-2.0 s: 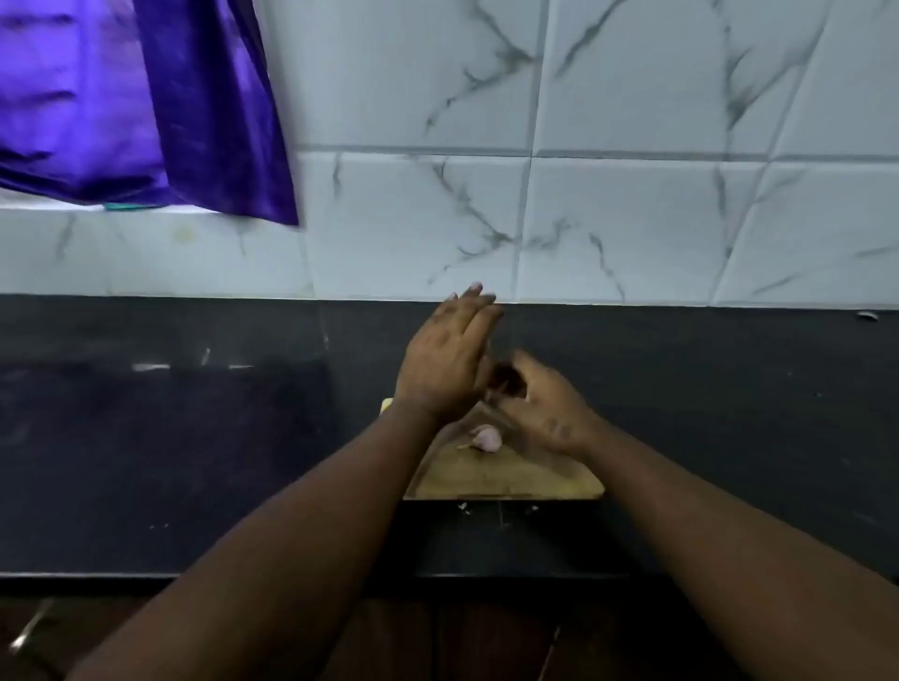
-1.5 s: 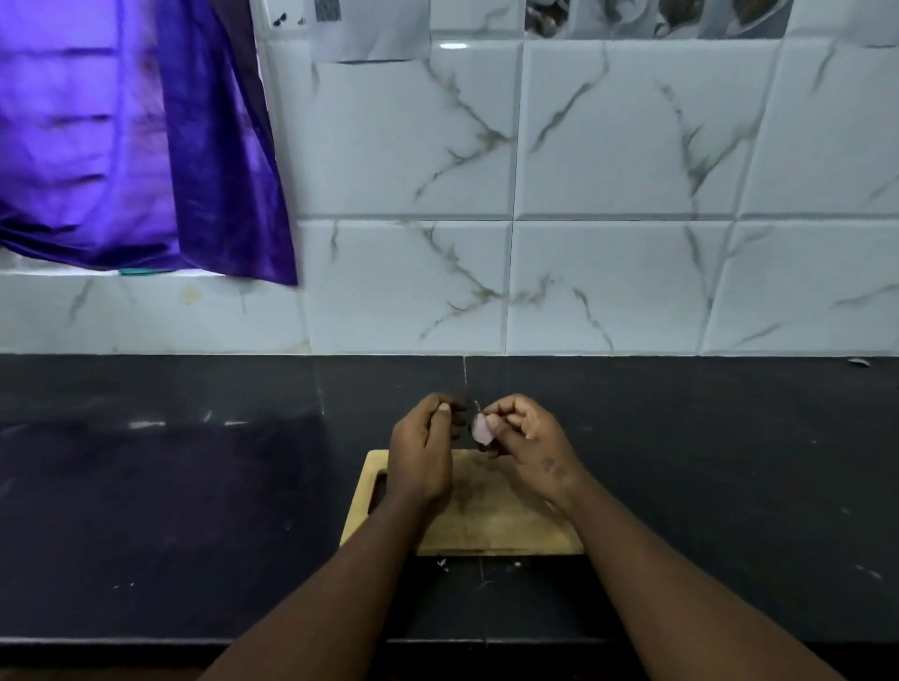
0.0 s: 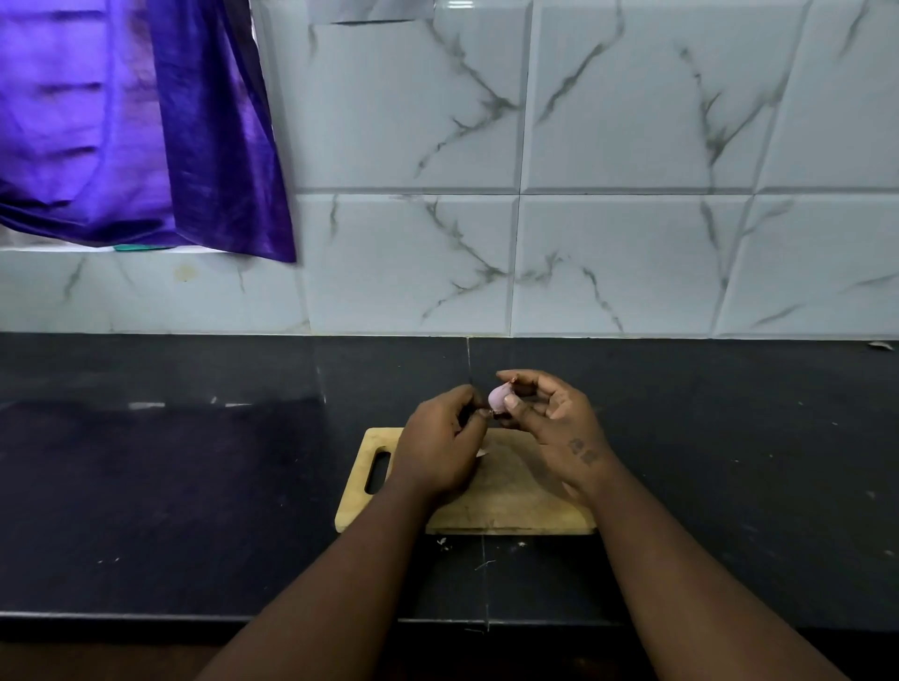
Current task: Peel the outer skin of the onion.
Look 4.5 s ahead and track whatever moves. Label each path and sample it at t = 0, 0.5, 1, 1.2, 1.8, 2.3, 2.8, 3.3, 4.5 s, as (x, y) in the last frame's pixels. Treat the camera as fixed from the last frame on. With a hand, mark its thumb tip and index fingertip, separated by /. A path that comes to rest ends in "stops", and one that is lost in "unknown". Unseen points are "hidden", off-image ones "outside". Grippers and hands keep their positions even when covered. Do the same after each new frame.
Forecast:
small pink onion: (500, 399) (502, 401) (493, 409) (492, 412) (491, 411) (492, 409) (489, 412) (476, 410) (483, 408)
left hand: (483, 408)/(484, 426) (487, 411)/(488, 422) (480, 403)/(481, 393) (476, 404)/(478, 397) (476, 400)/(480, 398) (476, 397)/(481, 397) (466, 403)/(473, 407) (459, 402)/(464, 404) (470, 401)/(477, 402)
right hand: (506, 400)/(502, 381) (505, 400)/(501, 383) (490, 417)/(487, 396) (488, 421)/(485, 397) (492, 412)/(488, 397) (494, 406)/(492, 392) (484, 418)/(487, 405) (473, 413)/(479, 410) (480, 415)/(477, 391)

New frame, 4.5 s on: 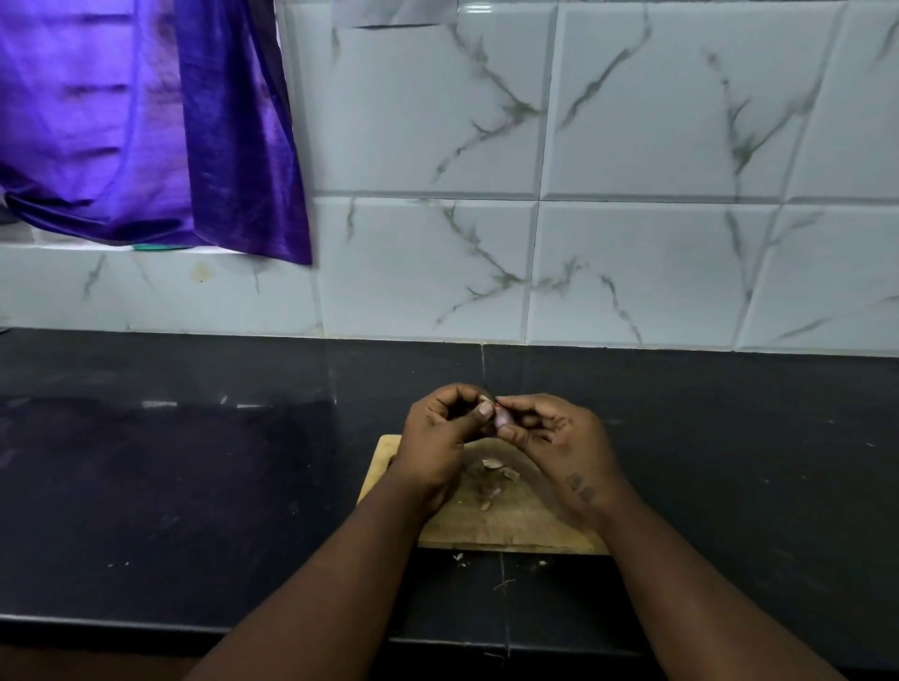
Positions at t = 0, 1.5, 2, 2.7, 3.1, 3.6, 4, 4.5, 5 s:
small pink onion: (503, 418) (507, 420) (502, 422) (510, 421) (501, 430) (508, 428) (516, 421) stops
left hand: (489, 411)/(497, 412) (485, 414)/(491, 416) (473, 409)/(483, 417) (487, 412)/(496, 416) (485, 417)/(491, 417) (481, 395)/(488, 420) (493, 414)/(488, 415) (508, 425)/(516, 413) (502, 420)/(510, 421)
right hand: (500, 425)/(497, 400) (505, 421)/(495, 410) (507, 420)/(496, 408) (501, 427)/(506, 416) (495, 436)/(493, 418) (515, 420)/(495, 416) (521, 412)/(513, 407) stops

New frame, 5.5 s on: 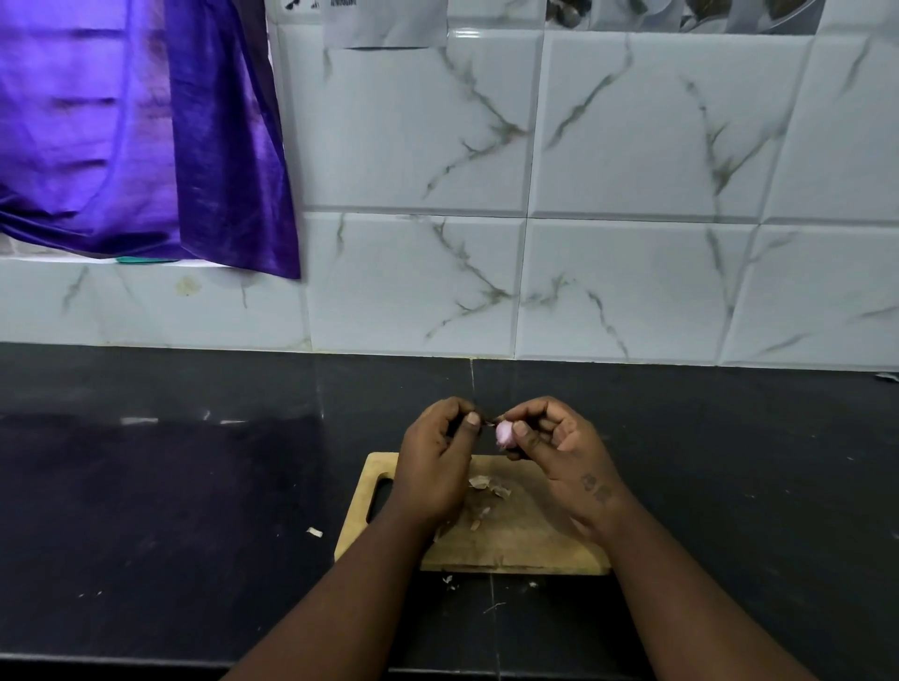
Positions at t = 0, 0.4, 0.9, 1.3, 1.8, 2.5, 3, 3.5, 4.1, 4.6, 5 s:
left hand: (472, 418)/(485, 425) (491, 438)/(498, 431) (482, 425)/(491, 431) (492, 440)/(489, 445) (497, 432)/(485, 444) (485, 424)/(490, 430) (464, 420)/(477, 428) (485, 429)/(490, 418) (489, 433)/(494, 428) (505, 442)/(501, 428) (499, 438)/(497, 436)

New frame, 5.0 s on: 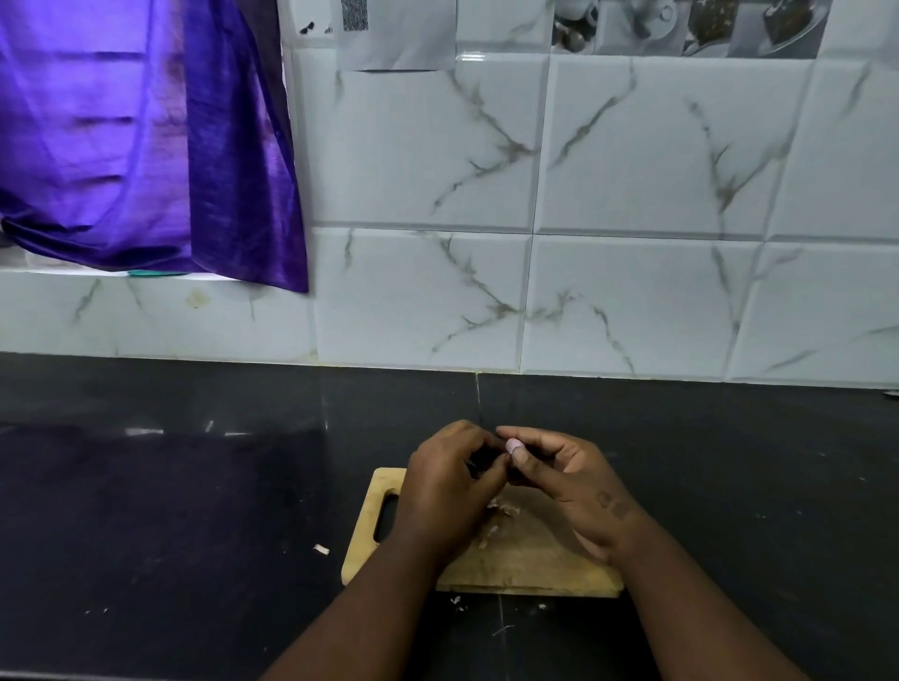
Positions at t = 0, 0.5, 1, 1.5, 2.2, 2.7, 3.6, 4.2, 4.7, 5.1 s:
left hand: (507, 455)/(506, 453) (494, 449)/(498, 437) (505, 448)/(504, 437) (500, 447)/(503, 439) (499, 444)/(505, 431) (495, 443)/(497, 441) (500, 452)/(505, 449) (487, 440)/(495, 444) (488, 441)/(492, 447) (505, 444)/(505, 447)
right hand: (516, 451)/(503, 429) (522, 447)/(513, 439) (512, 455)/(503, 439) (515, 453)/(504, 445) (512, 457)/(512, 443) (504, 466)/(507, 449) (506, 458)/(510, 447) (515, 453)/(512, 434) (505, 461)/(514, 436) (509, 464)/(513, 443)

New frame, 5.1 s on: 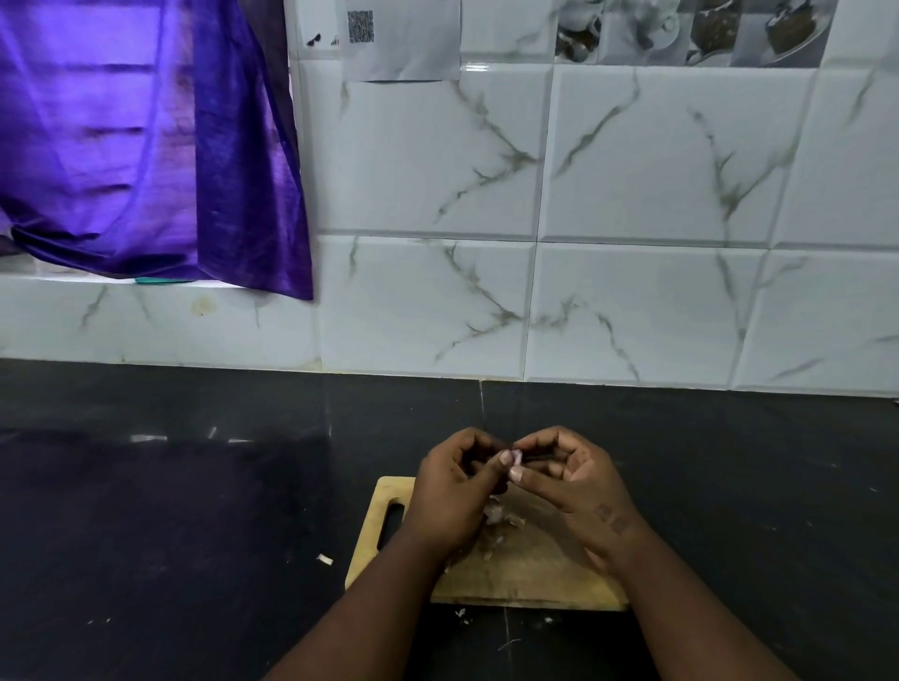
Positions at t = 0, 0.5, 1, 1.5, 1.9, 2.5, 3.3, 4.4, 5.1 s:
left hand: (510, 453)/(510, 456) (504, 451)/(510, 457) (508, 451)/(515, 455) (506, 455)/(510, 457) (498, 448)/(510, 449) (488, 453)/(506, 441) (492, 459)/(503, 447) (501, 442)/(507, 460) (490, 442)/(501, 460)

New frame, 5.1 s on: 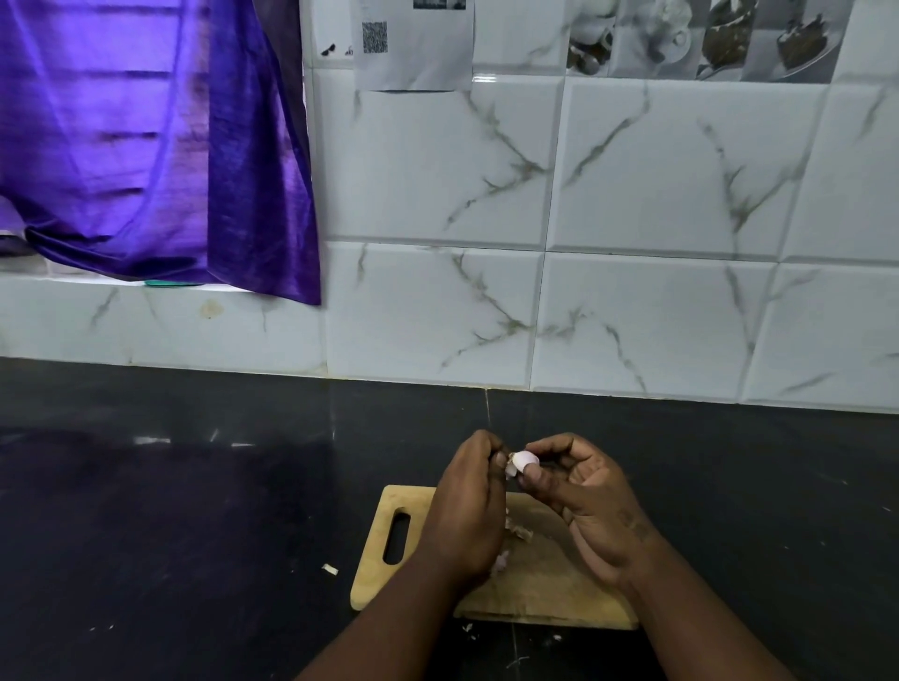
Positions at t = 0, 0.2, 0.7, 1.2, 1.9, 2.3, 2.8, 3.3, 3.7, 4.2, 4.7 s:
small pink onion: (524, 462) (526, 458) (532, 460) (528, 463) (524, 463) (522, 471) (526, 469) (522, 465) (526, 464) (529, 477) (537, 477)
left hand: (499, 453)/(510, 472) (505, 449)/(512, 479) (502, 454)/(508, 478) (521, 460)/(518, 471) (529, 459)/(517, 479) (520, 464)/(516, 484) (510, 462)/(515, 479) (507, 453)/(510, 475) (542, 481)/(529, 466) (504, 457)/(507, 480) (531, 468)/(538, 472)
right hand: (527, 475)/(527, 454) (530, 470)/(529, 451) (543, 460)/(527, 449) (536, 464)/(530, 451) (535, 464)/(528, 459) (530, 471)/(523, 469) (539, 464)/(527, 452) (533, 468)/(519, 450) (535, 466)/(528, 464) (535, 474)/(521, 475) (544, 472)/(537, 475)

